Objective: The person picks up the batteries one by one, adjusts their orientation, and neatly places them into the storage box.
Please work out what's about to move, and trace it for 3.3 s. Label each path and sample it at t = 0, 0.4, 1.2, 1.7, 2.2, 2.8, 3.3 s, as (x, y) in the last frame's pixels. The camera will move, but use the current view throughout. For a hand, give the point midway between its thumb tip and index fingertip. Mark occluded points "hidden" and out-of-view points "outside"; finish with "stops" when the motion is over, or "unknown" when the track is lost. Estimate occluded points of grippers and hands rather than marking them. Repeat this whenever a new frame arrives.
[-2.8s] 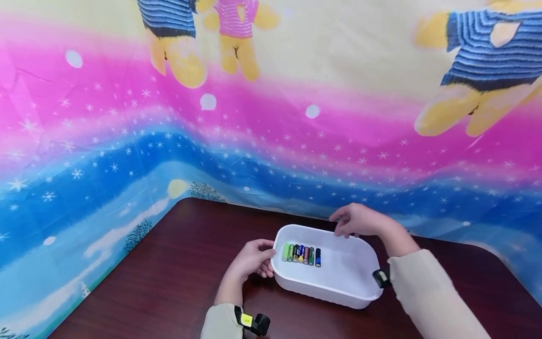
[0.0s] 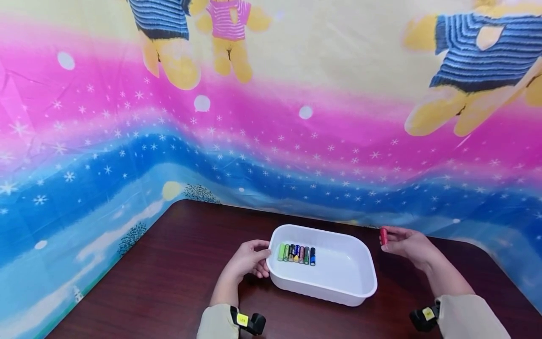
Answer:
red battery: (384, 236) (370, 228) (343, 214) (332, 225) (321, 250) (317, 256) hidden
right hand: (385, 239) (371, 229) (346, 215) (333, 227) (322, 255) (317, 261) unknown

